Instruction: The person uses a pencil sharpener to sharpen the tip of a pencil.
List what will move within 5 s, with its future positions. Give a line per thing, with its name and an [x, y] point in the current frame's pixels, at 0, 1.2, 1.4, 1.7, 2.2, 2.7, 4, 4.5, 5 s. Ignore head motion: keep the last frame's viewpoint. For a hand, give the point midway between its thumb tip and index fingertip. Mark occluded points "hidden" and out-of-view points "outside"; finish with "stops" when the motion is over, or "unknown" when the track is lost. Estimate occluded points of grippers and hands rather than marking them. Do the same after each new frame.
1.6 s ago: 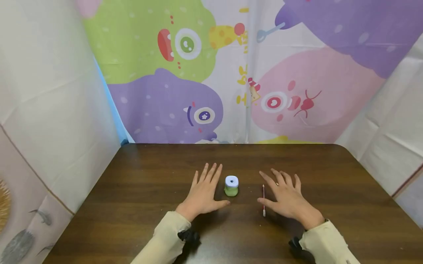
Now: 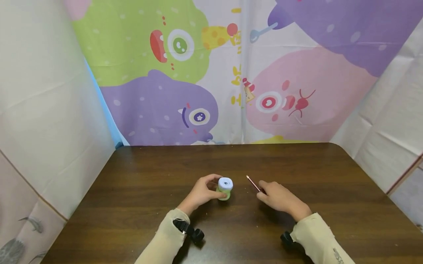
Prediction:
green pencil sharpener with lavender lid: [225, 188] [221, 202] [219, 199] [219, 197] [219, 199] [218, 199] [216, 199] [217, 199] [220, 204]
pink striped pencil: [257, 188] [246, 192] [245, 194] [243, 194] [240, 197] [238, 197] [236, 196] [237, 195] [241, 205]
left hand: [223, 185] [219, 194] [218, 192] [218, 190] [217, 192] [216, 191] [216, 190] [215, 189] [220, 195]
right hand: [256, 191] [245, 190] [243, 191] [242, 192] [238, 194] [234, 195] [230, 196] [232, 193] [234, 200]

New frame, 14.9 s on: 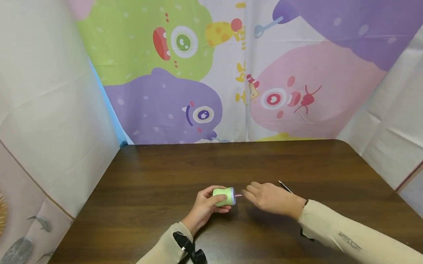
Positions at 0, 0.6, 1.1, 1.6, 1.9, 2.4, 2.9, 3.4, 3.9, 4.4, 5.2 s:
right hand: [242, 189] [236, 191] [241, 198] [237, 192] [237, 190] [239, 197] [238, 196] [243, 194] [237, 194] [240, 198] [242, 194]

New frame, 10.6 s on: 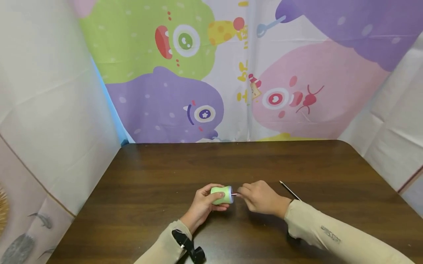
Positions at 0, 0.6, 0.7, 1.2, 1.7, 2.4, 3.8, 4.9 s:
green pencil sharpener with lavender lid: [221, 195] [225, 198] [224, 197] [222, 196] [225, 199] [227, 201] [229, 203] [223, 198]
pink striped pencil: [242, 194] [246, 200] [245, 198] [243, 194] [247, 199] [249, 203] [252, 204] [261, 200]
left hand: [222, 188] [226, 193] [226, 191] [222, 188] [226, 192] [227, 195] [229, 197] [223, 192]
right hand: [235, 190] [239, 198] [237, 195] [237, 192] [241, 196] [244, 200] [247, 202] [261, 198]

